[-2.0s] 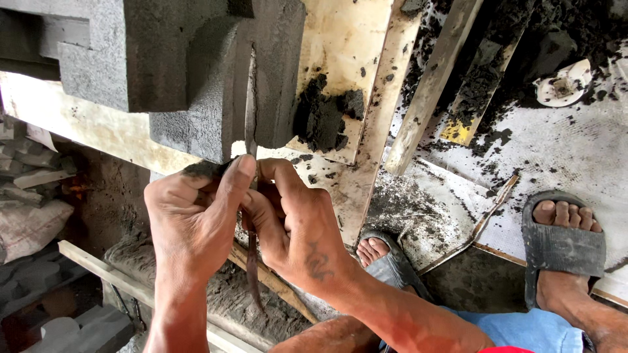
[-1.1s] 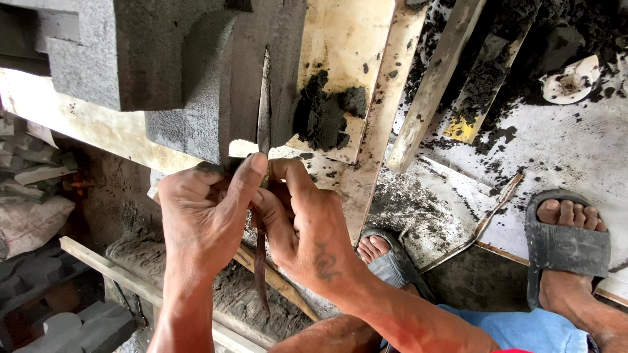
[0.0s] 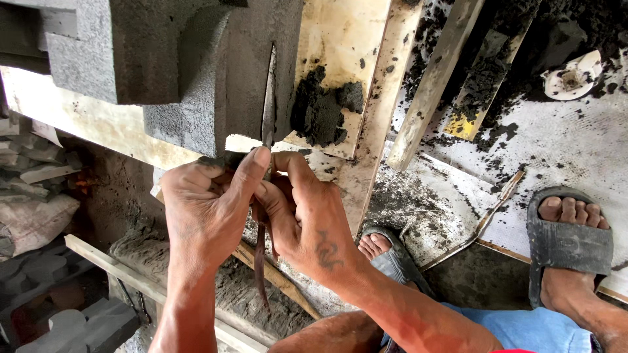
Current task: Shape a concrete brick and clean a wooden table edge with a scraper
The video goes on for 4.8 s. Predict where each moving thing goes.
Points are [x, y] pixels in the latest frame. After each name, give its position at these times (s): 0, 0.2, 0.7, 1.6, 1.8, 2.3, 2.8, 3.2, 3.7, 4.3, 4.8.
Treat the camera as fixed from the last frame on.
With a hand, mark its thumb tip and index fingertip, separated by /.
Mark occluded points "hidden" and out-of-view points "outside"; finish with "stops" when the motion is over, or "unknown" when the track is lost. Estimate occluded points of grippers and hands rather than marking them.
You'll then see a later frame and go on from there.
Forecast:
thin double-ended metal scraper knife: [266, 157] [274, 159] [290, 264] [236, 177] [240, 168] [256, 170] [237, 164] [245, 156] [261, 150] [334, 261] [308, 189]
left hand: [264, 153]/[240, 207] [275, 160]/[273, 194] [275, 229]/[287, 247] [234, 181]/[234, 236] [234, 175]/[238, 221] [251, 184]/[254, 219] [232, 171]/[210, 232] [239, 161]/[252, 196] [256, 148]/[271, 196] [276, 273]/[312, 263] [312, 302]/[310, 244]
right hand: [262, 185]/[267, 173] [271, 188]/[271, 181] [293, 285]/[291, 270] [226, 212]/[224, 204] [231, 201]/[231, 196] [254, 206]/[245, 196] [234, 198]/[229, 198] [235, 183]/[236, 193] [254, 167]/[267, 189] [338, 288]/[346, 283] [335, 215]/[309, 192]

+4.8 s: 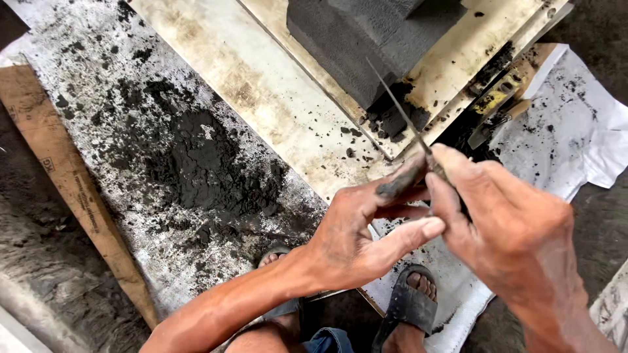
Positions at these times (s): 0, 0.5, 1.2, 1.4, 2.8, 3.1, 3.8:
thin double-ended metal scraper knife: [428, 152] [432, 122] [418, 116] [401, 118] [431, 106] [423, 111] [402, 114]
left hand: [440, 230]/[448, 186] [438, 201]/[428, 123] [430, 180]/[426, 123] [425, 181]/[425, 141] [444, 187]/[428, 111] [438, 188]/[419, 113] [429, 187]/[415, 127]
right hand: [431, 183]/[437, 153] [438, 138]/[444, 116] [432, 128]/[425, 114] [413, 139]/[411, 114] [419, 128]/[436, 105] [443, 124]/[432, 114] [418, 130]/[412, 106]

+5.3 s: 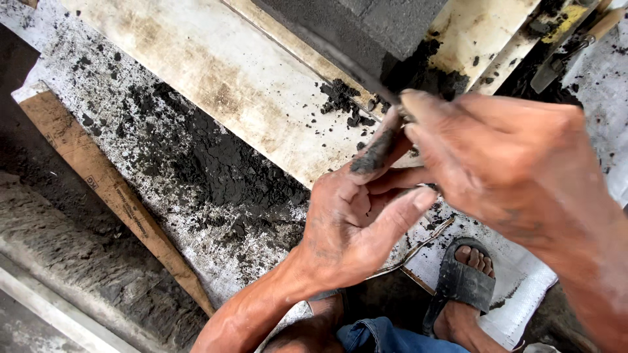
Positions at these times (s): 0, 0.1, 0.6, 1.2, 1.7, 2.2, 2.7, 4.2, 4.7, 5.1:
thin double-ended metal scraper knife: [394, 102] [384, 131] [384, 224] [350, 126] [343, 196] [423, 179] [433, 118] [384, 190] [308, 270] [353, 171]
left hand: [427, 201]/[415, 128] [401, 199]/[405, 164] [318, 181]/[321, 180] [356, 124]/[322, 187] [384, 178]/[367, 193] [347, 207]/[368, 188] [474, 267]/[435, 139] [384, 271]/[386, 225] [296, 179]/[314, 191] [368, 196]/[335, 217]
right hand: [410, 139]/[407, 100] [393, 182]/[391, 133] [373, 250]/[359, 238] [328, 152]/[317, 152] [346, 198]/[342, 182] [437, 224]/[442, 192] [458, 151]/[450, 120] [413, 211]/[389, 178] [314, 312]/[323, 309] [323, 213]/[327, 198]

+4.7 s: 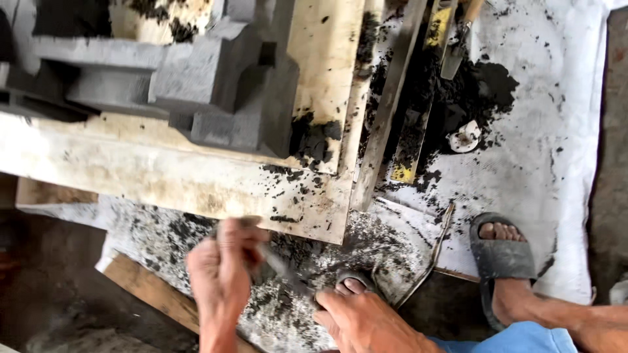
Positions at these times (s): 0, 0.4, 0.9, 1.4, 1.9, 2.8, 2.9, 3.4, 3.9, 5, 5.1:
thin double-ended metal scraper knife: [299, 284] [274, 201] [265, 182] [269, 177] [268, 177] [271, 184] [272, 183] [290, 192] [272, 187] [276, 199] [273, 198]
left hand: [242, 221]/[268, 225] [281, 211]/[276, 233] [270, 186]/[248, 219] [275, 183]/[252, 218] [274, 183]/[244, 216] [275, 189]/[246, 220] [276, 188]/[250, 220] [291, 187]/[283, 214] [275, 188]/[269, 215] [282, 199]/[273, 226] [278, 198]/[270, 227]
right hand: [314, 314]/[323, 310] [267, 234]/[269, 225] [257, 211]/[267, 213] [266, 204]/[265, 206] [263, 205]/[265, 208] [264, 209]/[268, 217] [265, 206]/[269, 215] [282, 211]/[267, 217] [270, 209]/[262, 220] [277, 227]/[265, 231] [269, 226]/[259, 231]

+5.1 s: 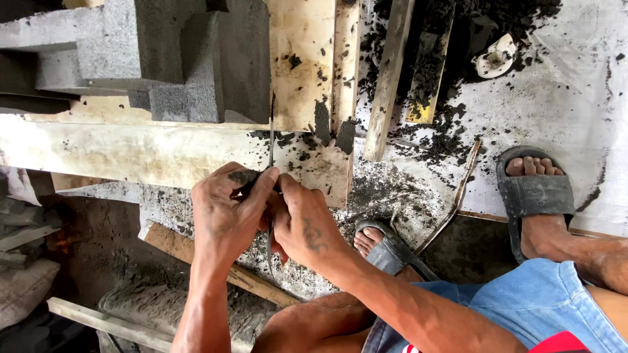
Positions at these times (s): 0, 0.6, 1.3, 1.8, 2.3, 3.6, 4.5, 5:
thin double-ended metal scraper knife: [272, 169] [274, 156] [359, 175] outside outside outside outside outside
left hand: [275, 170]/[272, 201] [263, 155]/[266, 181] [265, 173]/[223, 151] [381, 223]/[316, 156] [460, 173]/[441, 131] outside outside outside
right hand: [273, 199]/[264, 204] [279, 180]/[271, 180] [351, 201]/[344, 208] [627, 78]/outside outside outside outside outside

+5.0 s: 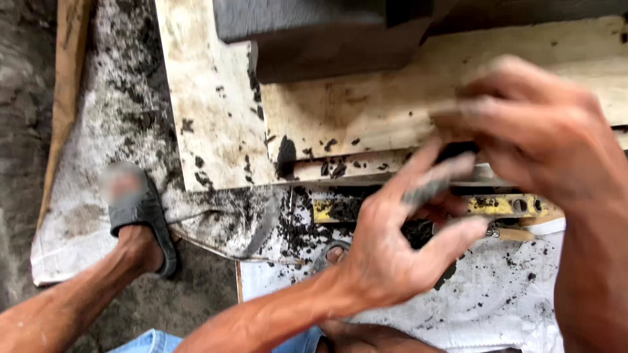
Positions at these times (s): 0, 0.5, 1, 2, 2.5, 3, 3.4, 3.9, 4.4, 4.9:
thin double-ended metal scraper knife: [446, 116] [452, 170] [484, 36] [452, 51] [426, 50] [453, 158] [589, 150] [496, 172] [452, 180] [429, 153]
left hand: [480, 226]/[468, 157] [444, 181]/[461, 153] [504, 166]/[485, 79] [500, 193]/[487, 93] [479, 185]/[467, 91] [422, 319]/[433, 262] [294, 218]/[272, 184] [356, 235]/[313, 184] [519, 298]/[471, 194] [471, 262]/[422, 165]
right hand: [457, 113]/[443, 102] [480, 192]/[477, 165] [504, 25]/[504, 18] [451, 50]/[470, 39] [438, 39]/[443, 41] [477, 169]/[481, 146] [597, 166]/[604, 148] [513, 206]/[514, 186] [465, 211]/[447, 196] [440, 163]/[421, 154]

